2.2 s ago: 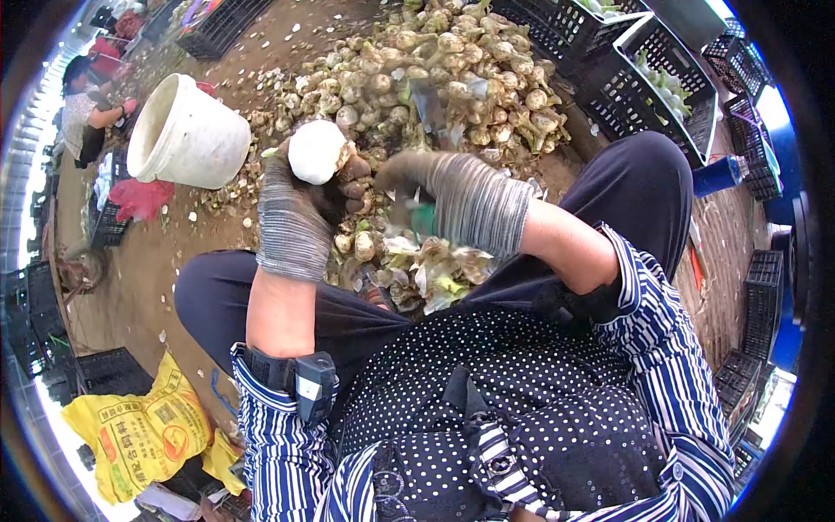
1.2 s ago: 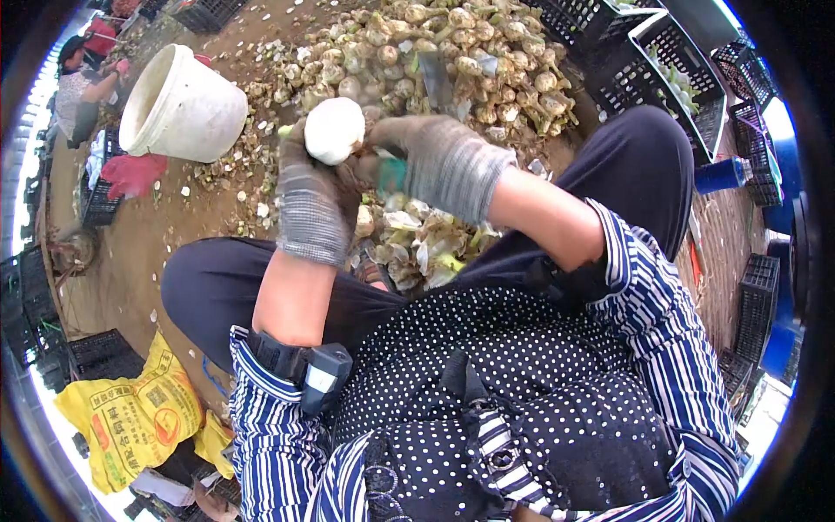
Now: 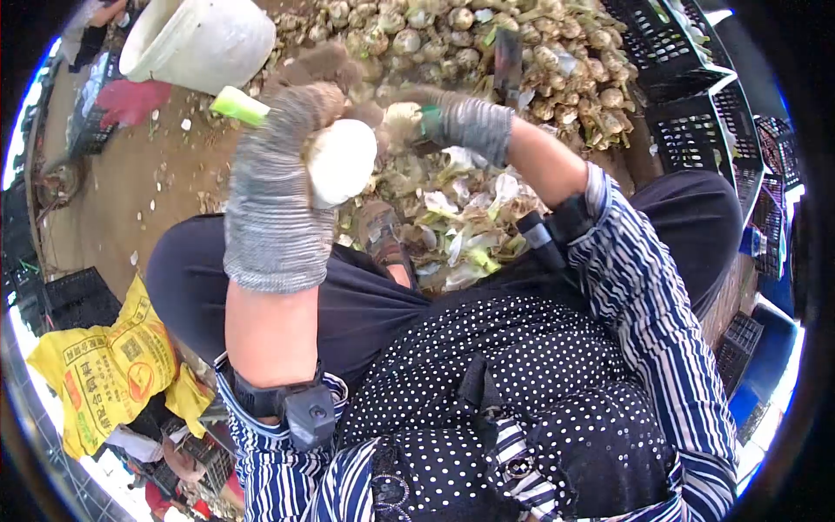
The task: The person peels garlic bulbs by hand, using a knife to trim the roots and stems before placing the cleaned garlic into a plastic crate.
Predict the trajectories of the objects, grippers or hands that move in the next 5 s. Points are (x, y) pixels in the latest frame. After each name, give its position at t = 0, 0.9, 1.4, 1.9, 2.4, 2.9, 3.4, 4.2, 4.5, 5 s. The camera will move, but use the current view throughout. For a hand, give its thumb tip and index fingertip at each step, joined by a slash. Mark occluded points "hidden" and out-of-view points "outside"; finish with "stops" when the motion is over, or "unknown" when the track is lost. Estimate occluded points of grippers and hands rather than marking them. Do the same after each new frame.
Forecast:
garlic bulb with green stem: (342, 161) (460, 153) (470, 193) (475, 190) (461, 198) (478, 236) (483, 221) (462, 194) (462, 180) (452, 171)
garlic bulb with green stem: (401, 124) (500, 84) (515, 121) (476, 101) (506, 116) (525, 133) (533, 128) (518, 120) (526, 110) (517, 99)
left hand: (314, 94)/(327, 78) (497, 77)/(490, 75) (515, 96)/(522, 108) (520, 97)/(515, 93) (517, 142)/(500, 104) (533, 183)/(530, 81) (529, 168)/(516, 99) (493, 84)/(502, 86) (493, 75)/(497, 83) (456, 51)/(486, 70)
right hand: (398, 134)/(386, 110) (553, 170)/(542, 171) (541, 160)/(530, 147) (502, 118)/(477, 121) (551, 152)/(540, 106) (586, 118)/(560, 124) (608, 121)/(576, 109) (573, 168)/(567, 122) (563, 182)/(559, 151) (561, 193)/(554, 160)

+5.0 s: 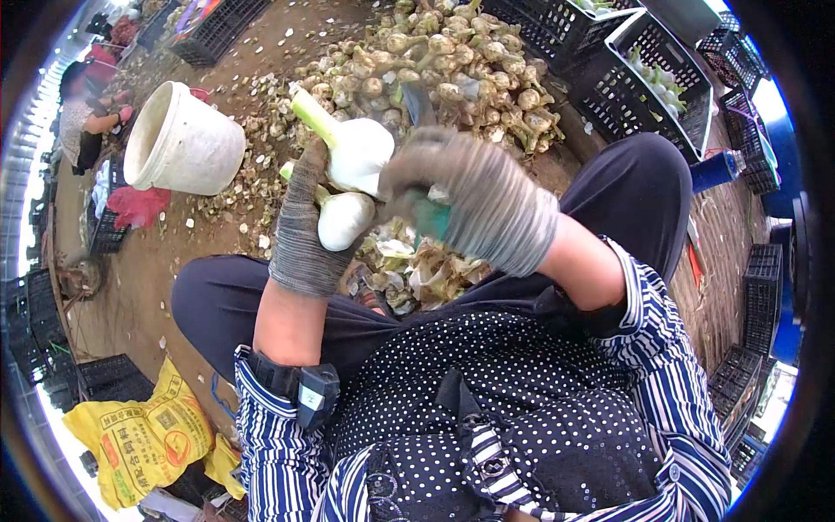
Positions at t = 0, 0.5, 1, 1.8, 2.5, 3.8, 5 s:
garlic bulb with green stem: (344, 221) (364, 241) (341, 221) (351, 223) hidden hidden hidden
garlic bulb with green stem: (360, 154) (386, 184) (351, 159) (368, 162) (397, 166) (402, 144) hidden
left hand: (310, 140)/(356, 136) (356, 168)/(395, 161) (310, 138)/(355, 155) (332, 134)/(367, 147) (376, 159)/(367, 137) (278, 111)/(313, 98) (318, 235)/(305, 240)
right hand: (405, 209)/(391, 187) (425, 155)/(413, 162) (410, 195)/(401, 159) (406, 201)/(394, 182) (395, 213)/(403, 148) (406, 165)/(388, 121) (454, 76)/(439, 72)

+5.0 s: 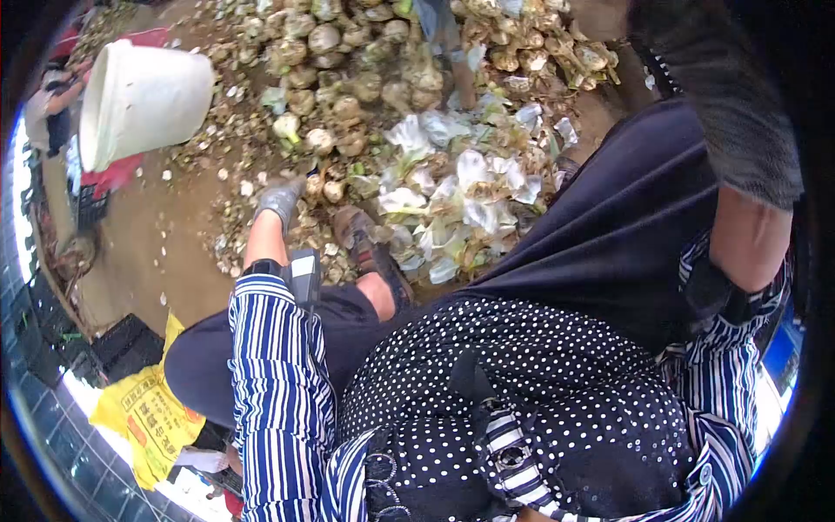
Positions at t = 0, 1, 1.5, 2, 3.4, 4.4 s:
garlic bulb with green stem: hidden (403, 11) (554, 112) (230, 189) (247, 161) (303, 123)
left hand: (303, 176)/(289, 180) (224, 289)/outside (776, 368)/(564, 34) (180, 276)/(227, 127) (159, 168)/(283, 126) (219, 105)/(300, 77)
right hand: outside (692, 147)/(577, 26) (573, 200)/(544, 147) (290, 186)/(295, 167) (420, 197)/(402, 158) (387, 179)/(372, 131)

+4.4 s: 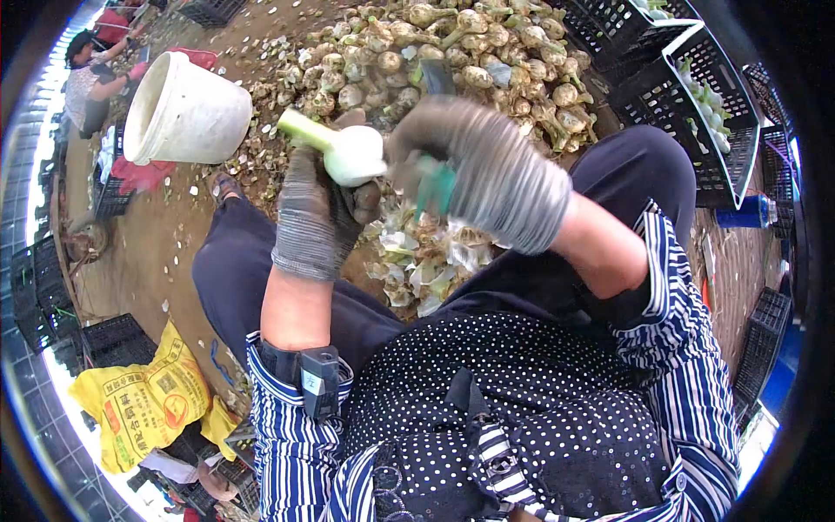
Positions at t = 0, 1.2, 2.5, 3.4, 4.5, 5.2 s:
garlic bulb with green stem: (355, 155) (320, 226) (344, 238) (341, 281) (343, 252) (356, 258)
garlic bulb with green stem: hidden (315, 197) (350, 160) (366, 216) (376, 206) (385, 202)
left hand: (309, 132)/(356, 128) (323, 192)/(325, 192) (325, 175)/(355, 161) (368, 248)/(376, 193) (366, 233)/(353, 177) (400, 229)/(375, 177)
right hand: (405, 178)/(399, 159) (465, 206)/(443, 170) (369, 192)/(371, 143) (402, 233)/(388, 211) (392, 186)/(390, 167) (398, 147)/(406, 143)

